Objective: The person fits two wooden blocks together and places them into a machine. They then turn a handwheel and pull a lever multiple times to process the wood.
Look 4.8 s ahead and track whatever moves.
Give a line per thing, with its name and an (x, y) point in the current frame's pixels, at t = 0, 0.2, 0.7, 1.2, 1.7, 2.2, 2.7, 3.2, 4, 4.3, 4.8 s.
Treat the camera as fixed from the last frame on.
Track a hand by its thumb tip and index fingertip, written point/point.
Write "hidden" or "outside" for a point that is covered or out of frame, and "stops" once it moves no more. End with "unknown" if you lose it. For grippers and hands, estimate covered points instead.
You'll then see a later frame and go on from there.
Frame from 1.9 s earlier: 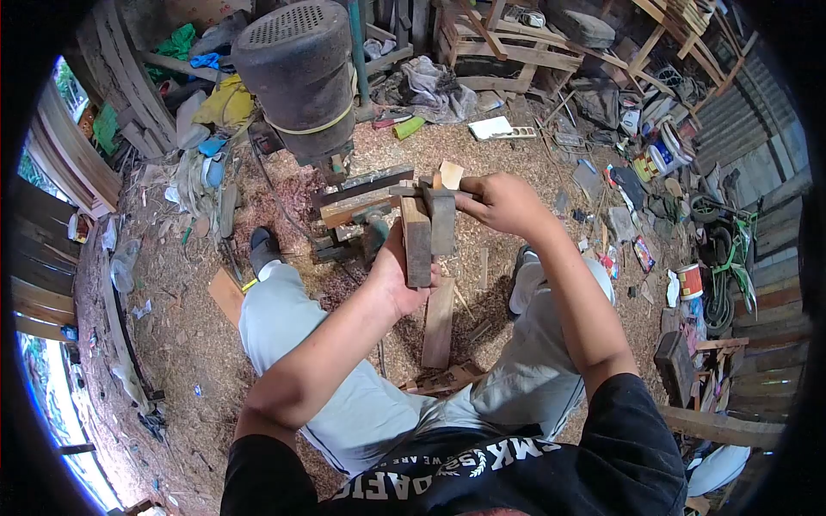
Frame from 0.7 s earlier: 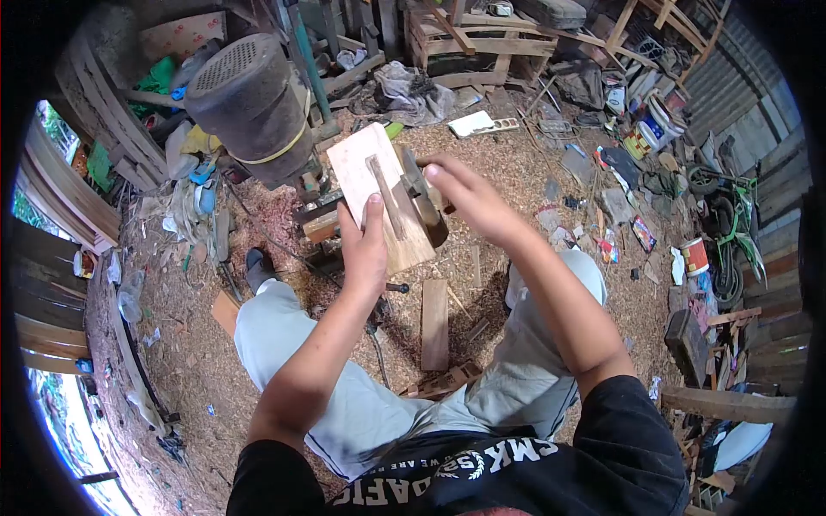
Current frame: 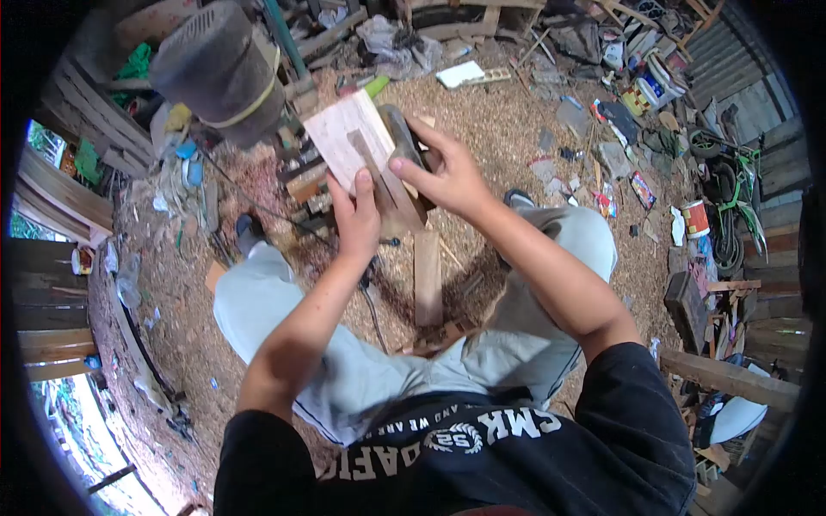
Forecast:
pale slotted wooden block: (364, 163) (390, 195) (446, 270) (438, 286) (440, 291) (442, 298) (440, 300) (438, 292) (447, 280) (445, 271) (444, 270)
dark wooden marking gauge: (404, 144) (427, 184) (462, 260) (447, 270) (441, 261) (444, 263) (438, 258) (437, 257) (462, 275) (465, 285) (459, 268)
left hand: (360, 170)/(342, 152) (375, 199)/(373, 184) (435, 271)/(453, 269) (433, 278)/(453, 282) (431, 280)/(450, 281) (431, 286)/(451, 286) (427, 289)/(446, 289) (426, 275)/(448, 280) (440, 268)/(457, 278) (439, 271)/(463, 279) (443, 267)/(458, 272)
right hand: (392, 168)/(401, 120) (411, 196)/(420, 159) (439, 261)/(465, 246) (426, 272)/(449, 260) (423, 257)/(445, 248) (424, 260)/(445, 255) (420, 254)/(440, 249) (419, 252)/(440, 246) (440, 261)/(462, 267) (442, 276)/(461, 279) (439, 257)/(460, 259)

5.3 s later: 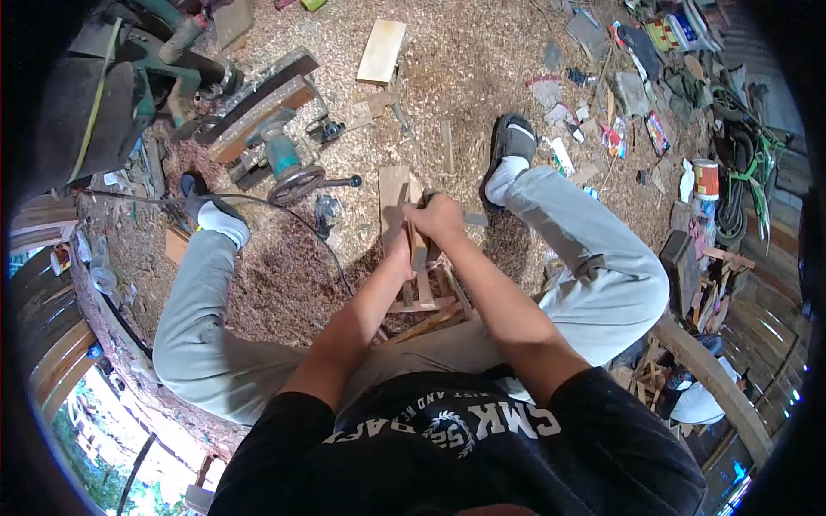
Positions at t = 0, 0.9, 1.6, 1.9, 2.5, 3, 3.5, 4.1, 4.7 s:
pale slotted wooden block: (414, 224) (358, 233) outside outside outside outside (58, 282) (131, 109) (133, 91)
dark wooden marking gauge: (434, 212) (421, 158) (435, 127) stops
left hand: (406, 212)/(427, 221) (328, 216)/(372, 236) (206, 505)/(293, 473) outside outside/(201, 460) outside (85, 307)/(38, 299) (146, 225)/(112, 232) (153, 221)/(122, 218)
right hand: (405, 205)/(432, 213) (432, 122)/(435, 127) outside unknown

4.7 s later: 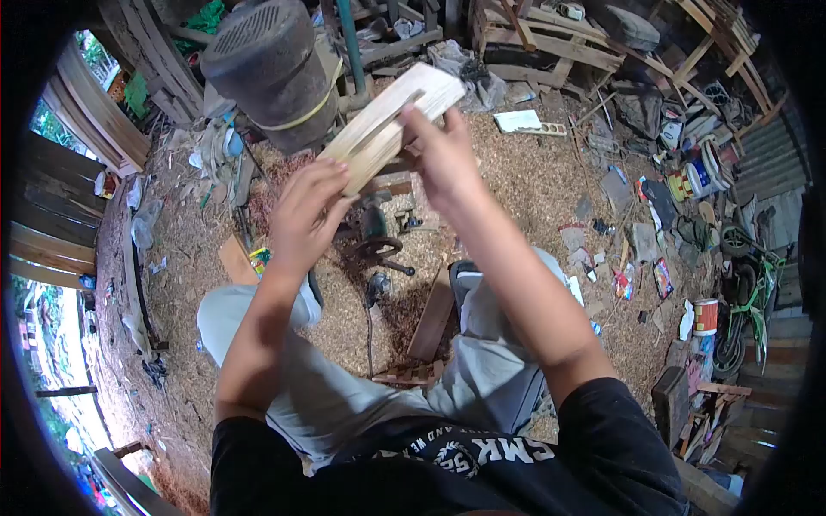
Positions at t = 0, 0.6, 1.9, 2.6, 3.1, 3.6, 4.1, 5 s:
pale slotted wooden block: (387, 129) (403, 143) (375, 162) (367, 163) (363, 166) (359, 170) (352, 171) (366, 170)
left hand: (351, 197)/(345, 181) (362, 228)/(362, 212) (369, 224)/(367, 204) (371, 220)/(359, 203) (372, 224)/(360, 205) unknown
right hand: (404, 110)/(421, 101) (423, 143)/(420, 126) (380, 155)/(370, 141) (376, 154)/(371, 140) (379, 163)/(374, 152) (369, 165)/(368, 160) (360, 168)/(362, 159) (367, 138)/(379, 139)

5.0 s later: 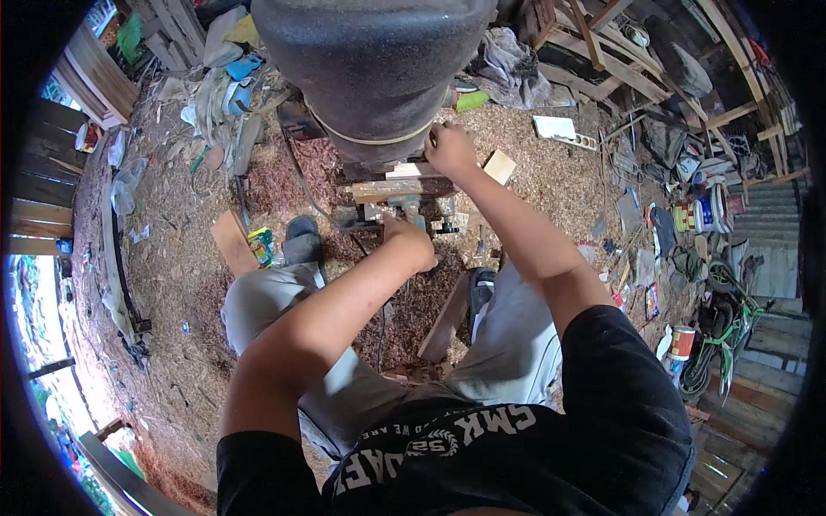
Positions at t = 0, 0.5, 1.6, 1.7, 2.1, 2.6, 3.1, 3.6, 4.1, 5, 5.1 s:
pale slotted wooden block: (413, 170) (409, 174) (416, 172) (423, 173) (430, 177) (429, 172) (427, 172) (419, 172) stops
left hand: (435, 262)/(411, 237) (433, 261)/(409, 245) (366, 231)/(369, 229) (366, 237)/(370, 234) (392, 248)/(400, 231) (420, 231)/(420, 189) (429, 229)/(430, 188) (431, 225)/(428, 188) (432, 226)/(432, 187) (427, 217)/(426, 184) (426, 214)/(424, 182)
right hand: (424, 135)/(435, 137) (416, 140)/(426, 134) (442, 150)/(452, 141) (457, 158)/(470, 148) (480, 181)/(482, 185) (486, 181)/(485, 179) (480, 186)/(478, 181) (474, 190)/(469, 185) (464, 178)/(464, 167) (447, 176)/(453, 169) (448, 175)/(452, 168)

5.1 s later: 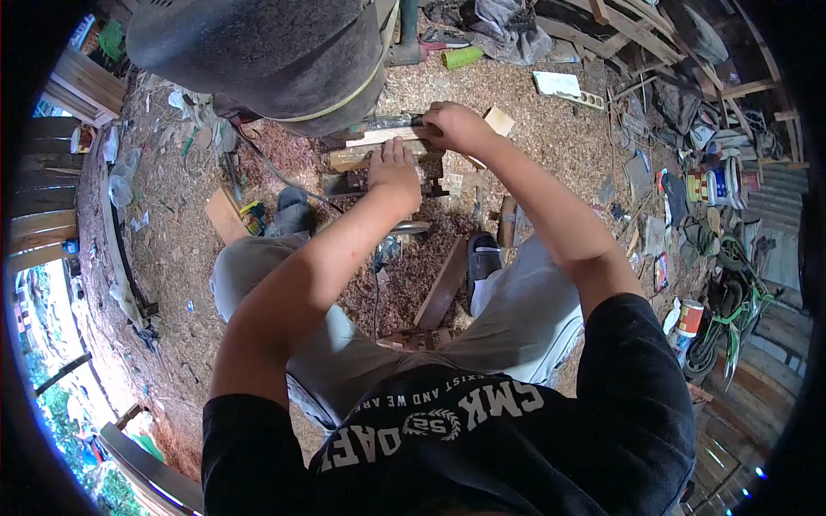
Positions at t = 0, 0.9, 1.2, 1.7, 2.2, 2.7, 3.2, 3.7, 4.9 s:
left hand: (405, 180)/(403, 146) (404, 182)/(403, 147) (405, 180)/(403, 146) (405, 181)/(406, 146) (405, 183)/(406, 144) (402, 185)/(401, 146) (406, 190)/(396, 147) (376, 199)/(370, 182) (290, 209)/(292, 187)
right hand: (429, 136)/(434, 129) (435, 138)/(439, 128) (430, 136)/(439, 128) (435, 140)/(434, 130) (428, 138)/(432, 128) (434, 137)/(433, 127) (432, 137)/(432, 124) (427, 158)/(430, 142) (376, 234)/(427, 221)

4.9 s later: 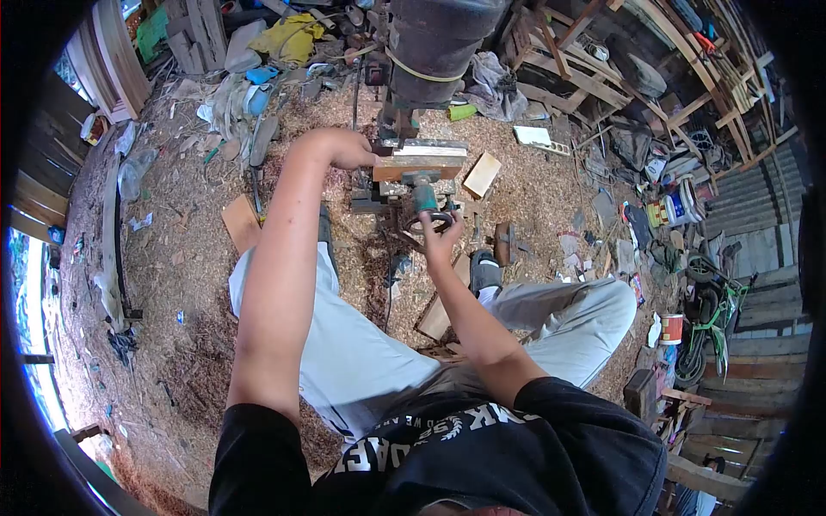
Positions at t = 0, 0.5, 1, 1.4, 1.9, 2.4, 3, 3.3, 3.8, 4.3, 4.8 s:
right hand: (418, 213)/(457, 207) (423, 213)/(443, 216) (412, 219)/(458, 211) (407, 224)/(459, 211) (424, 213)/(444, 219) (430, 210)/(434, 220) (425, 205)/(431, 215) (416, 212)/(451, 216) (424, 208)/(442, 217) (450, 208)/(427, 207) (440, 209)/(432, 215)

